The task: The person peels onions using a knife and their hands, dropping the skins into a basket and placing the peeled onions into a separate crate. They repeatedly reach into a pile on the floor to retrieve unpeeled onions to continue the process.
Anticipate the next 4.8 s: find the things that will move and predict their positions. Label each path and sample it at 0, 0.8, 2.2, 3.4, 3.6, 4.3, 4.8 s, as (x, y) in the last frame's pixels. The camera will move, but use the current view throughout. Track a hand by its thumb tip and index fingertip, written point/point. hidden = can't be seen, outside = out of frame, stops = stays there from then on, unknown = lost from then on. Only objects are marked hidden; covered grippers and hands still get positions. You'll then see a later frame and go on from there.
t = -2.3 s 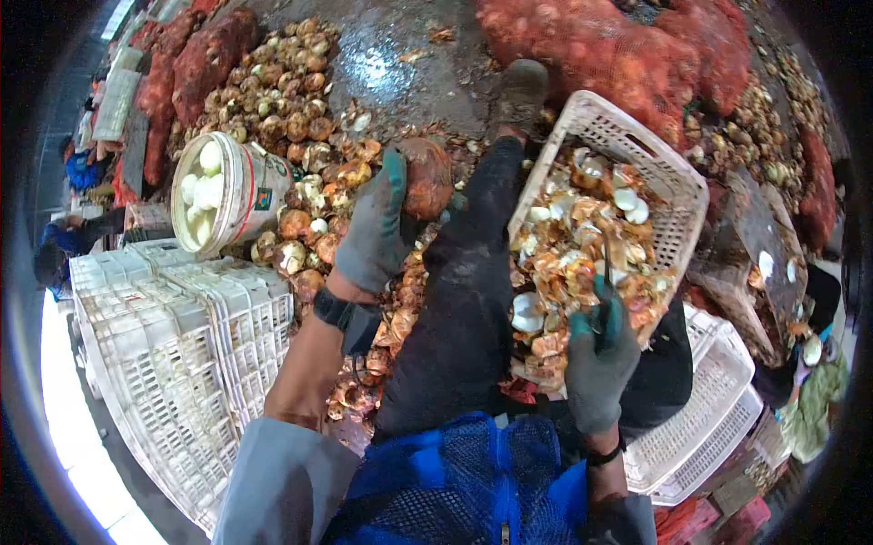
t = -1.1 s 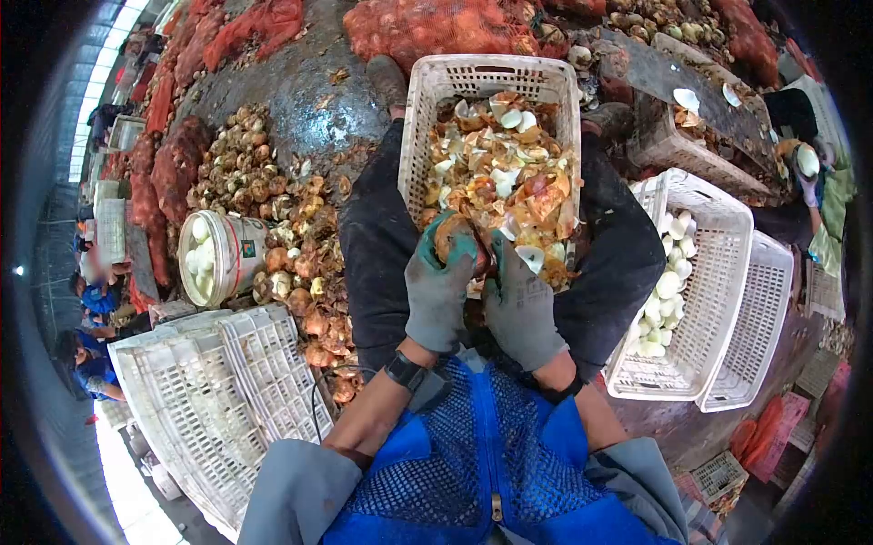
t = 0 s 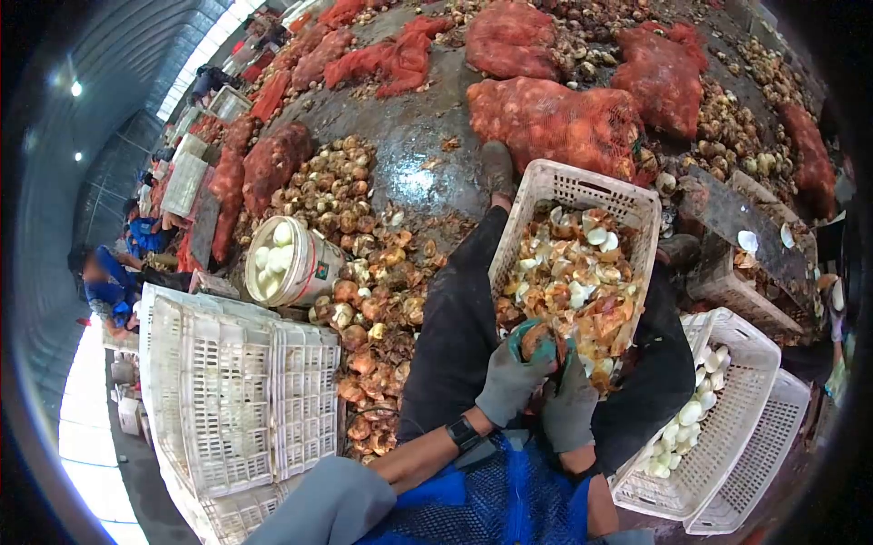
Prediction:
small knife: (562, 365) (566, 330) (561, 373) (592, 340) (598, 336) (605, 343) (636, 344)
onion: (537, 345) (556, 355) (540, 355) (552, 350) stops
left hand: (551, 357)/(541, 330) (557, 358)/(562, 339) (541, 349)/(542, 327) (534, 332)/(550, 319) (533, 334)/(562, 345) (540, 381)/(551, 344) (534, 338)/(560, 337)
right hand: (553, 380)/(572, 348) (567, 358)/(568, 335) (556, 395)/(580, 361) (580, 362)/(586, 341) (579, 366)/(579, 360) (581, 365)/(588, 362) (610, 356)/(603, 356)

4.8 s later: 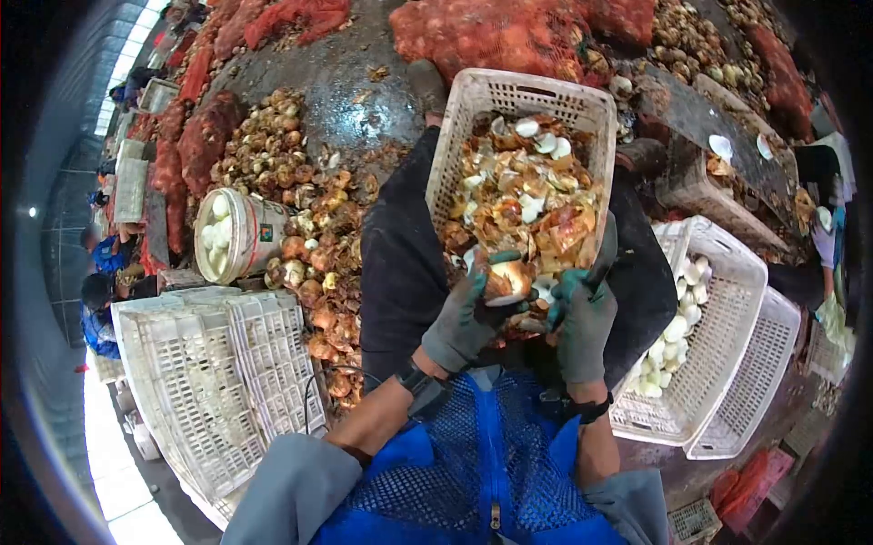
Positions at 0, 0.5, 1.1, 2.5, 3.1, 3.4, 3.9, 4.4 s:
small knife: (602, 262) (525, 286) (513, 291) (567, 250) (572, 256) (557, 255) (570, 253) (583, 269)
onion: (506, 282) (502, 281) (490, 267) (517, 286) (516, 286) (518, 293) (519, 300) (517, 281)
left hand: (478, 265)/(511, 260) (496, 273)/(502, 252) (478, 258)/(488, 240) (520, 289)/(521, 264) (520, 295)/(519, 272) (518, 298)/(521, 274) (506, 298)/(519, 281) (500, 293)/(501, 270)
right hand: (571, 278)/(564, 278) (523, 325)/(530, 308) (517, 330)/(524, 308) (542, 272)/(538, 270) (545, 275)/(552, 266) (546, 283)/(546, 279) (555, 278)/(548, 287) (562, 284)/(557, 273)

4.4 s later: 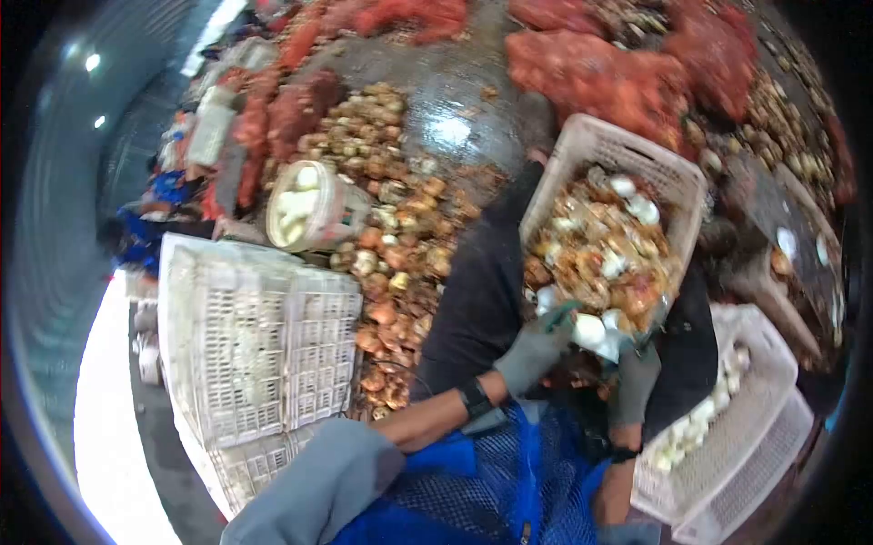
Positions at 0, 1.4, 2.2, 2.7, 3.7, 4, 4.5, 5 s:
small knife: (647, 332) (571, 334) (566, 343) (612, 329) (683, 336) (643, 320) (613, 316) (605, 308)
onion: (587, 330) (555, 315) (562, 323) (567, 327) (568, 337) (532, 304) (297, 192) (279, 186)
left hand: (569, 336)/(576, 315) (543, 314)/(557, 301) (554, 318)/(569, 316) (560, 335)/(567, 321) (545, 321)/(586, 313) (497, 287)/(539, 273) (271, 207)/(295, 196) (400, 265)/(403, 260)
right hand: (625, 342)/(622, 331) (555, 359)/(582, 336) (564, 354)/(589, 328) (591, 353)/(609, 333) (650, 342)/(648, 337) (624, 332)/(622, 328) (595, 332)/(592, 334) (591, 327)/(593, 322)

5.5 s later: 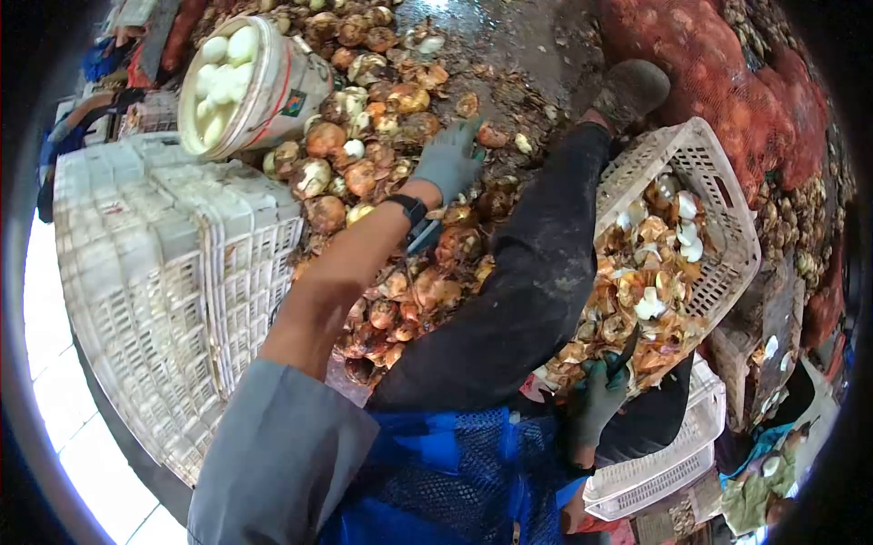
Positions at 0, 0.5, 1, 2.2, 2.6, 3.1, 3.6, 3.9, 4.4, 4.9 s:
small knife: (623, 354) (619, 357) (649, 384) (661, 414) (620, 433) hidden hidden hidden hidden hidden
onion: hidden (489, 134) (515, 139) (616, 419) (616, 414) (621, 425) (620, 433) (601, 399) (589, 405) (595, 441)
left hand: (477, 154)/(473, 120) (512, 143)/(496, 123) (503, 138)/(507, 94) (614, 441)/(628, 389) (609, 439)/(618, 394) (620, 442)/(621, 412) (621, 452)/(625, 419) (611, 426)/(613, 376) (595, 432)/(595, 392) (600, 468)/(612, 414)
right hand: (599, 364)/(602, 361) (597, 364)/(594, 365) (620, 403)/(627, 382) (636, 436)/(630, 414) (596, 447)/(630, 430) (580, 435)/(623, 416) (583, 427)/(621, 415) (586, 421)/(612, 401) (575, 401)/(610, 379) (627, 398)/(640, 377)

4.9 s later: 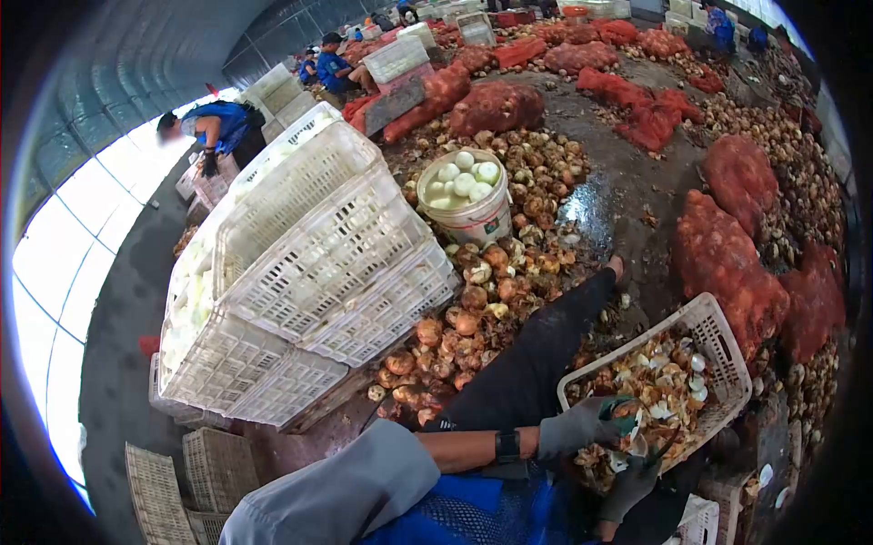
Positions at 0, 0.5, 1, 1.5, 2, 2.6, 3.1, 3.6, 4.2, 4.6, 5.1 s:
small knife: hidden hidden hidden (642, 443) (617, 451) hidden hidden hidden hidden (618, 452) (616, 451)
onion: (625, 417) (639, 446) (632, 437) (616, 425) (612, 428) (607, 438) (613, 439) (608, 442) (606, 446) (611, 443) (613, 440)
left hand: (630, 427)/(635, 408) (633, 455)/(646, 418) (621, 452)/(630, 426) (617, 431)/(629, 413) (611, 436)/(623, 416) (612, 442)/(614, 439) (598, 468)/(619, 442) (612, 453)/(614, 439) (588, 452)/(603, 455) (609, 452)/(614, 443) (606, 447)/(621, 439)
right hand: (638, 455)/(649, 447) (624, 457)/(619, 440) (637, 449)/(640, 438) (627, 458)/(643, 441) (598, 464)/(631, 444) (595, 462)/(621, 447) (595, 470)/(626, 453) (592, 474)/(629, 461) (603, 476)/(627, 460) (600, 471)/(625, 460) (596, 474)/(628, 457)

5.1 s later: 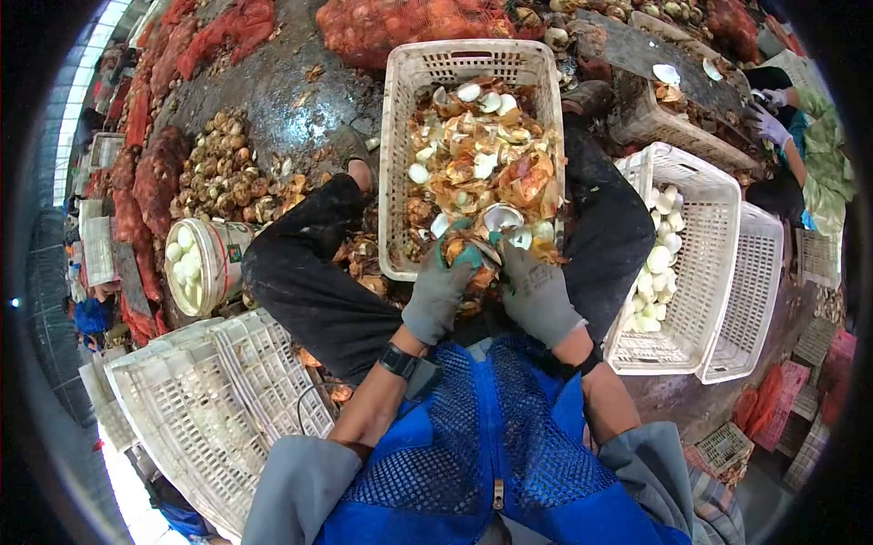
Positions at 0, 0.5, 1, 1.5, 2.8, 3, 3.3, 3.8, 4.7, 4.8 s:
small knife: (488, 251) (504, 238) (497, 213) (496, 206) (476, 252) (486, 271) (488, 247) (493, 245) (551, 222) (549, 233)
onion: (467, 255) (474, 245) (466, 240) (466, 245) (444, 242) (439, 232) (458, 238) (471, 236) (520, 236) (520, 239)
left hand: (470, 268)/(473, 244) (456, 245)/(470, 237) (471, 246)/(445, 221) (465, 250)/(460, 229) (445, 239)/(453, 222) (410, 228)/(440, 216) (428, 231)/(461, 220) (450, 233)/(470, 219) (530, 264)/(515, 218) (527, 265)/(516, 222)
right hand: (504, 285)/(506, 239) (499, 252)/(499, 229) (487, 244)/(479, 228) (486, 243)/(483, 225) (487, 290)/(488, 277) (495, 300)/(493, 282) (485, 275)/(486, 240) (493, 267)/(502, 227) (545, 261)/(551, 233) (545, 269)/(556, 234)

